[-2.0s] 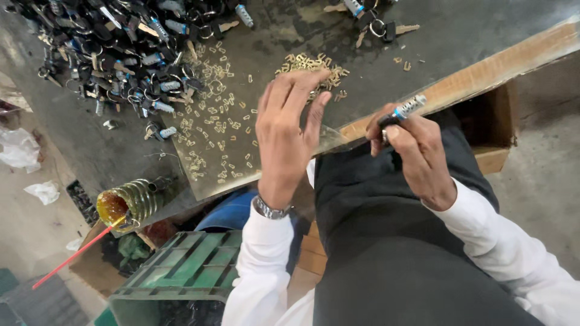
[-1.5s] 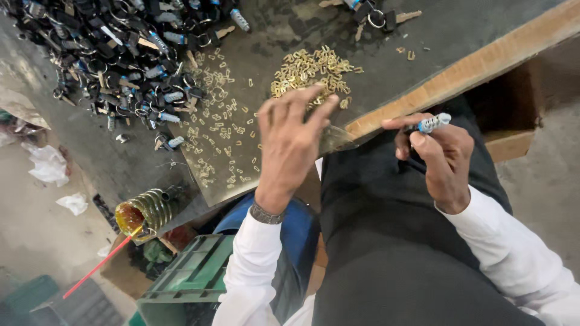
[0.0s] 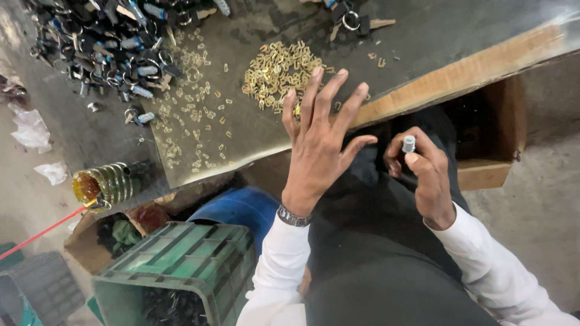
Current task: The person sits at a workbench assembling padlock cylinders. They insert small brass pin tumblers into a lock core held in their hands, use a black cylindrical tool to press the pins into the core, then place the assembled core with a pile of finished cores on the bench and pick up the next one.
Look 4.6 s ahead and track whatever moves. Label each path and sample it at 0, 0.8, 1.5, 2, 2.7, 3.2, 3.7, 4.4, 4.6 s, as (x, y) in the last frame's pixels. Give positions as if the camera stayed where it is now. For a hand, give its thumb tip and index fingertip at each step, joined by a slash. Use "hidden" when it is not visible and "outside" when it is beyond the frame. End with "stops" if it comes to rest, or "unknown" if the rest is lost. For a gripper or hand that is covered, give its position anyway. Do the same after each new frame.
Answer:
silver lock core with blue band and keys: (409, 145) (406, 137) (396, 146) (388, 158) (381, 177) (375, 173) (370, 150) (383, 167) (392, 166)
black cylindrical lock housing: hidden hidden hidden hidden hidden hidden hidden (436, 173) (433, 184)
left hand: (377, 138)/(366, 87) (358, 130)/(355, 116) (371, 156)/(371, 145) (379, 158)/(379, 149) (379, 189)/(379, 170) (381, 181)/(376, 168) (369, 152)/(376, 148) (372, 175)/(386, 161) (381, 182)/(392, 185)
right hand: (411, 157)/(396, 155) (409, 146)/(390, 142) (411, 149)/(391, 150) (400, 161)/(390, 165) (409, 186)/(415, 164) unknown

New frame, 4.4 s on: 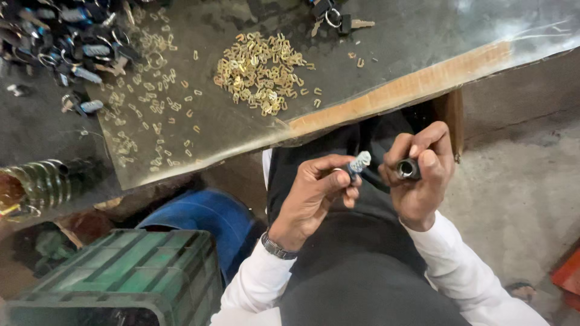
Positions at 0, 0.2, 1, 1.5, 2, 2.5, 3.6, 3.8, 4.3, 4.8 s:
silver lock core with blue band and keys: outside outside outside outside outside outside (386, 150) (381, 152) (381, 154) (358, 177)
black cylindrical lock housing: (408, 168) (404, 179) (400, 177) hidden hidden hidden hidden hidden hidden hidden
left hand: (349, 172)/(360, 158) (357, 178)/(366, 181) (377, 191)/(378, 178) (335, 129)/(325, 99) (387, 121)/(365, 66) (355, 148)/(357, 141) (361, 155)/(357, 147) (368, 154)/(364, 143) (368, 154)/(368, 145) (361, 185)/(360, 171)
right hand: (432, 153)/(419, 151) (426, 158)/(417, 158) (398, 150)/(401, 169) (472, 128)/(469, 128) (454, 122)/(435, 119) (306, 6)/outside (395, 157)/(393, 153) (391, 160)/(391, 157) (387, 164)/(392, 162) (560, 60)/(577, 59)

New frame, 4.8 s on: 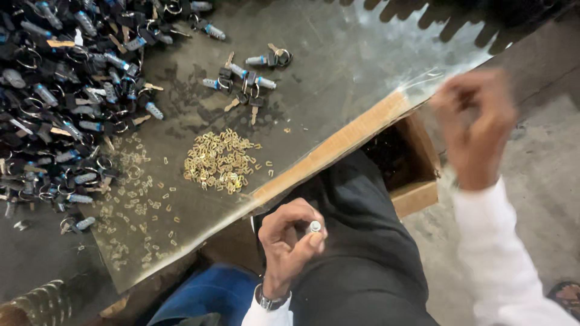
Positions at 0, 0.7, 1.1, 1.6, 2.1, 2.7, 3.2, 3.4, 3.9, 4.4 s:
silver lock core with blue band and keys: (314, 226) (314, 218) (312, 201) (332, 217) (352, 208) hidden hidden hidden hidden hidden
silver lock core with blue band and keys: (264, 82) (264, 82) (264, 82) (264, 82) (264, 82) (264, 82) (265, 89) (265, 92) (341, 185) (333, 187)
black cylindrical lock housing: hidden (485, 27) (413, 166) (391, 205) (372, 207) hidden hidden hidden hidden hidden
left hand: (320, 233)/(317, 219) (320, 226)/(321, 212) (300, 211)/(314, 193) (323, 225)/(335, 224) (345, 215)/(337, 211) (330, 193)/(319, 168) unknown
right hand: (434, 96)/(446, 91) (477, 42)/(501, 27) (417, 165)/(409, 156) (405, 188)/(399, 187) (377, 183)/(379, 192) (417, 159)/(417, 159) (378, 186)/(370, 176) (364, 176)/(356, 164) (345, 191)/(332, 197) (345, 188)/(331, 189)

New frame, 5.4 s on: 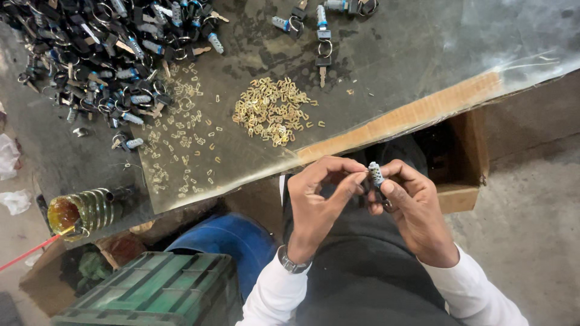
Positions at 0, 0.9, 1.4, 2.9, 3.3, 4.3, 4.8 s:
silver lock core with blue band and keys: (376, 176) (379, 193) (365, 179) (403, 186) (405, 191) hidden hidden
silver lock core with blue band and keys: (322, 19) (322, 19) (322, 19) hidden hidden hidden (436, 167)
left hand: (359, 174)/(357, 168) (374, 196)/(375, 183) (367, 185)/(367, 178) (391, 196)/(396, 194) (391, 200)/(383, 194) unknown
right hand: (385, 181)/(377, 180) (454, 175)/(449, 163) outside (452, 176)/(448, 180) (442, 169)/(438, 179) (466, 153)/(457, 147) (422, 177)/(398, 178)

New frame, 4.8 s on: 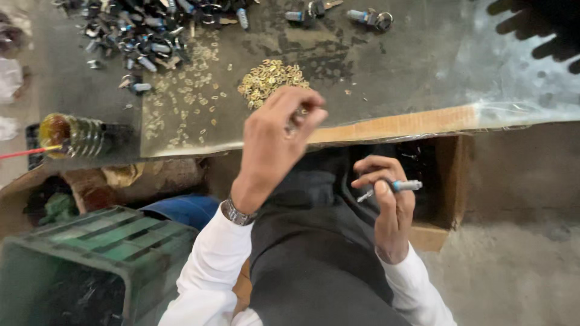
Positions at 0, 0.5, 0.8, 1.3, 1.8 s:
silver lock core with blue band and keys: (403, 186) (408, 189) (370, 188) (343, 184) (331, 173)
left hand: (326, 112)/(321, 103) (318, 150)/(314, 136) (303, 171)/(301, 165) (313, 171)/(313, 163) (307, 159)/(301, 149)
right hand: (384, 182)/(364, 180) (397, 198)/(377, 187) (363, 194)/(351, 196) (340, 187)/(329, 183) (328, 175)/(321, 180)

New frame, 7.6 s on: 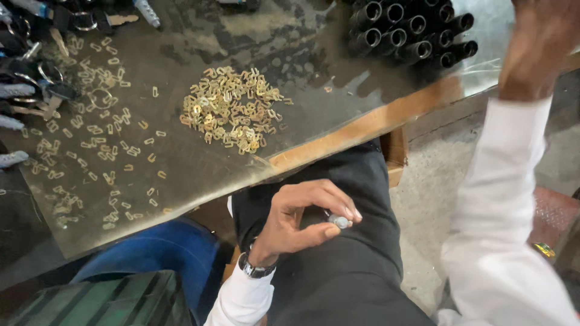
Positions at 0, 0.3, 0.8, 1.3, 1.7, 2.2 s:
silver lock core with blue band and keys: (339, 221) (351, 219) (347, 183) (349, 188) (363, 192) hidden
black cylindrical lock housing: (464, 51) (464, 51) (478, 122) (411, 185) (390, 191) (378, 193)
left hand: (337, 228)/(343, 214) (352, 225)/(356, 213) (337, 194)/(355, 174) (340, 198)/(352, 200) (352, 197)/(353, 190) (356, 208)/(360, 195)

